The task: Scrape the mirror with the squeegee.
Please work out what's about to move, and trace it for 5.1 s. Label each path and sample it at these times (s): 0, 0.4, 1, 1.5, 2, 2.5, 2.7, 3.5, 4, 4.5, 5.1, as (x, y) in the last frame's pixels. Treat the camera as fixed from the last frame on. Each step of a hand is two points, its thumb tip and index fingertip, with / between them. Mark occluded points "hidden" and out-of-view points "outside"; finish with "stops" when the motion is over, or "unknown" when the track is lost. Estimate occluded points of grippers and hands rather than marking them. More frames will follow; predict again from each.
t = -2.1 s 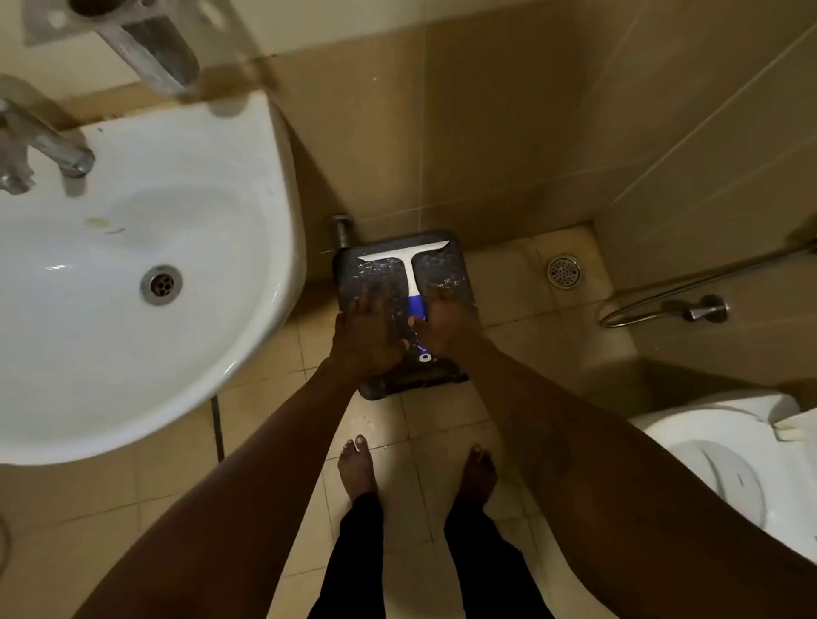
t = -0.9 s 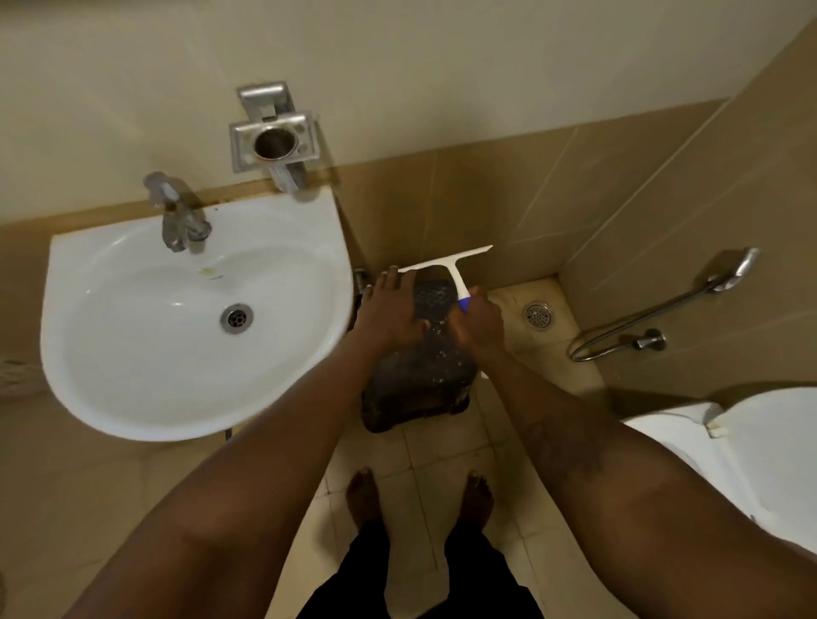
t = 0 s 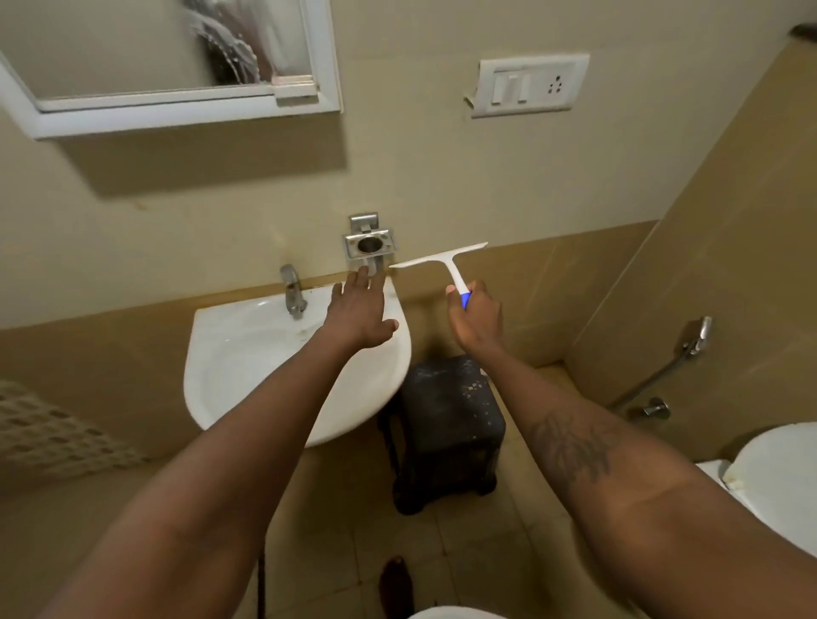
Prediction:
white squeegee with blue grip: (458, 278) (385, 257) (214, 136) outside outside outside outside outside outside outside outside
left hand: (393, 321)/(376, 266) (301, 328)/(272, 265) (94, 210)/(10, 115) outside outside outside outside outside outside outside outside
right hand: (451, 286)/(463, 296) (377, 271)/(390, 282) (195, 147)/(218, 181) outside outside outside outside outside outside outside outside

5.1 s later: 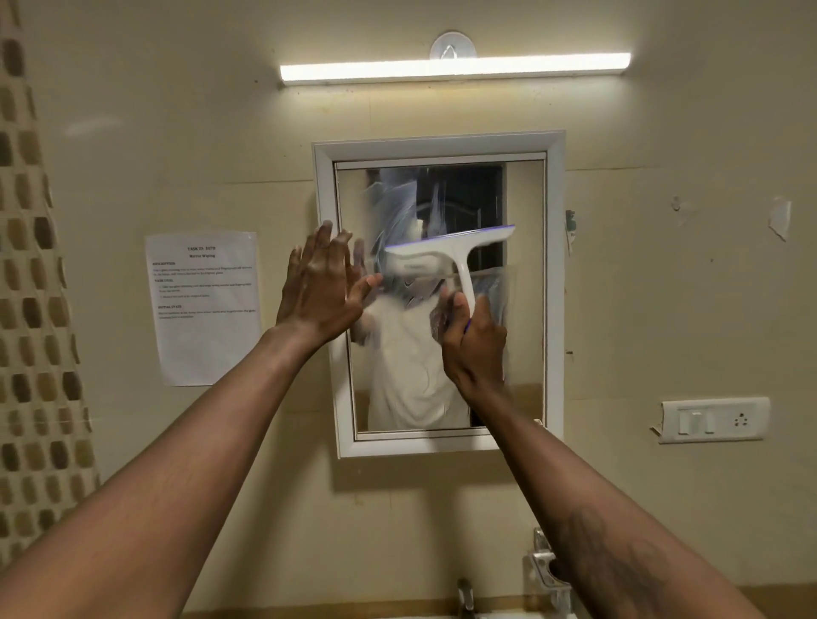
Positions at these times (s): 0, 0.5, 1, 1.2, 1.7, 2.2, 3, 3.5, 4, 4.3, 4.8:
white squeegee with blue grip: (466, 277) (425, 212) (418, 201) (418, 203) (415, 228) (411, 277) (424, 208) (419, 204) (419, 247) (414, 211) (413, 213)
left hand: (373, 277)/(344, 232) (351, 250)/(327, 205) (347, 245)/(326, 201) (345, 243)/(325, 199) (352, 253)/(333, 209) (352, 278)/(331, 236) (340, 247)/(324, 206) (341, 247)/(326, 207) (350, 264)/(339, 227) (348, 255)/(335, 216) (339, 258)/(322, 220)
right hand: (464, 296)/(465, 311) (420, 225)/(423, 234) (409, 214)/(419, 222) (409, 216)/(420, 223) (410, 246)/(417, 255) (400, 294)/(409, 304) (414, 219)/(419, 233) (408, 216)/(419, 227) (413, 266)/(423, 273) (409, 227)/(416, 240) (404, 231)/(415, 241)

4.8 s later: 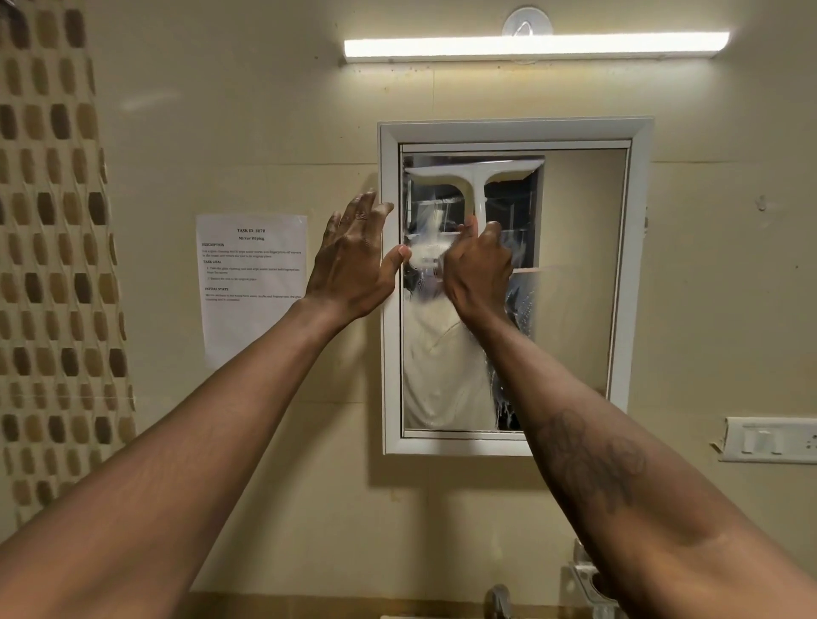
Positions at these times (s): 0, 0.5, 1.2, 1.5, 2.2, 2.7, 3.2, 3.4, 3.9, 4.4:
white squeegee with blue grip: (480, 202) (489, 192) (483, 230) (507, 193) (496, 250) (484, 195) (476, 211) (476, 239) (512, 202) (484, 187)
left hand: (404, 246)/(386, 205) (413, 246)/(399, 204) (416, 267)/(403, 225) (423, 256)/(410, 214) (421, 280)/(411, 239) (413, 267)/(400, 224) (404, 276)/(388, 237) (407, 280)/(391, 239) (397, 277)/(384, 234) (392, 279)/(380, 237)
right hand: (471, 220)/(478, 231) (482, 205)/(483, 221) (477, 246)/(481, 259) (498, 207)/(499, 221) (489, 266)/(498, 267) (478, 204)/(479, 221) (470, 226)/(473, 244) (468, 251)/(474, 266) (503, 212)/(503, 228) (474, 199)/(475, 218)

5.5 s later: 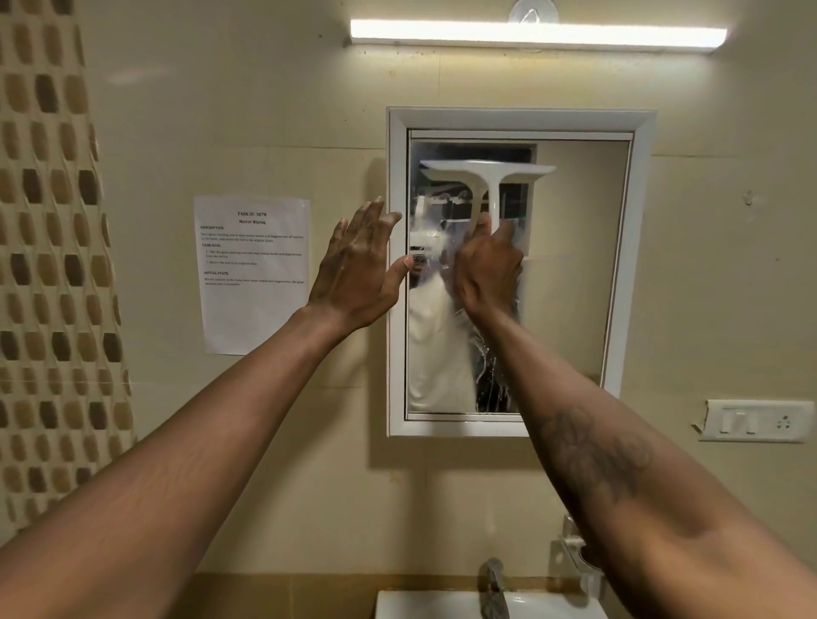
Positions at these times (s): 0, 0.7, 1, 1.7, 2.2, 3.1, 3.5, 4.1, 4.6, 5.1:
white squeegee with blue grip: (494, 202) (492, 238) (491, 206) (482, 217) (481, 260) (487, 304) (499, 279) (497, 344) (500, 354) (475, 341)
left hand: (406, 257)/(393, 215) (413, 275)/(399, 235) (415, 262)/(399, 220) (411, 275)/(398, 235) (400, 295)/(390, 253) (401, 317)/(391, 273) (414, 319)/(404, 279) (427, 344)/(419, 304) (414, 352)/(406, 311) (401, 352)/(392, 310)
right hand: (485, 213)/(487, 227) (482, 253)/(495, 271) (485, 215)/(489, 231) (472, 230)/(485, 244) (469, 276)/(485, 289) (479, 319)/(481, 337) (496, 294)/(497, 306) (493, 364)/(497, 371) (498, 368)/(496, 381) (473, 360)/(484, 360)

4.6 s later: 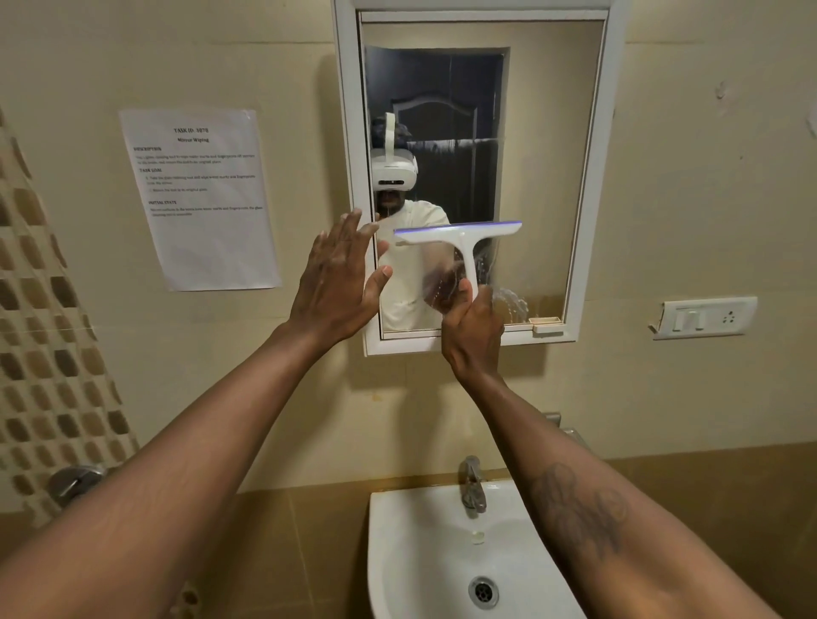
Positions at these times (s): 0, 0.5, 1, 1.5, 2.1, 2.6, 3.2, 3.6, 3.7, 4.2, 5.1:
white squeegee with blue grip: (470, 265) (445, 255) (445, 294) (445, 339) (452, 354) (506, 254) (508, 310) (507, 337) (508, 343) (508, 359) (484, 273)
left hand: (383, 268)/(372, 226) (370, 269)/(358, 226) (386, 300)/(378, 260) (388, 325)/(379, 288) (390, 331)/(385, 295) (421, 285)/(411, 239) (443, 316)/(436, 273) (447, 332)/(438, 291) (446, 333)/(436, 293) (448, 342)/(441, 303) (422, 272)/(410, 220)
right hand: (468, 279)/(467, 293) (443, 273)/(455, 274) (440, 317)/(447, 328) (440, 361)/(447, 370) (450, 370)/(452, 388) (505, 272)/(506, 288) (504, 328)/(505, 338) (504, 356)/(505, 369) (504, 360)/(505, 374) (507, 374)/(508, 394) (481, 296)/(484, 311)

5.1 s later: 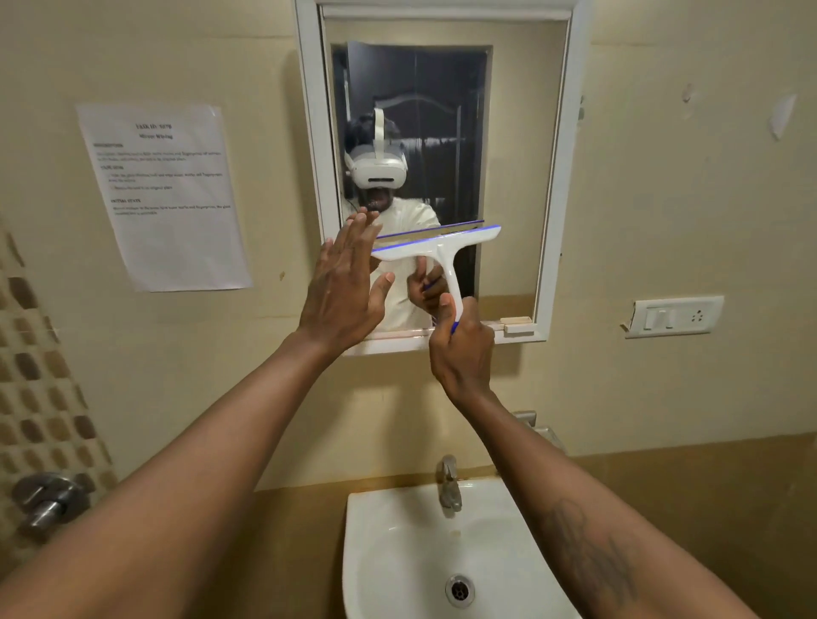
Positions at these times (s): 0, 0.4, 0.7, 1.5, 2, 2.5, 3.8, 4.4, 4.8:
white squeegee with blue grip: (451, 276) (437, 168) (410, 128) (381, 107) (380, 103) (392, 107) (489, 117) (516, 123) (515, 134)
left hand: (387, 275)/(375, 223) (366, 185)/(350, 129) (354, 164)/(336, 102) (346, 148)/(324, 83) (353, 146)/(331, 85) (351, 152)/(332, 91) (408, 168)/(395, 113) (426, 181)/(411, 126) (433, 175)/(419, 120)
right hand: (448, 299)/(451, 314) (434, 184)/(436, 208) (418, 131)/(440, 173) (386, 104)/(437, 123) (384, 101)/(433, 121) (402, 105)/(448, 125) (498, 119)/(527, 147) (525, 127)/(541, 169) (520, 135)/(522, 185)

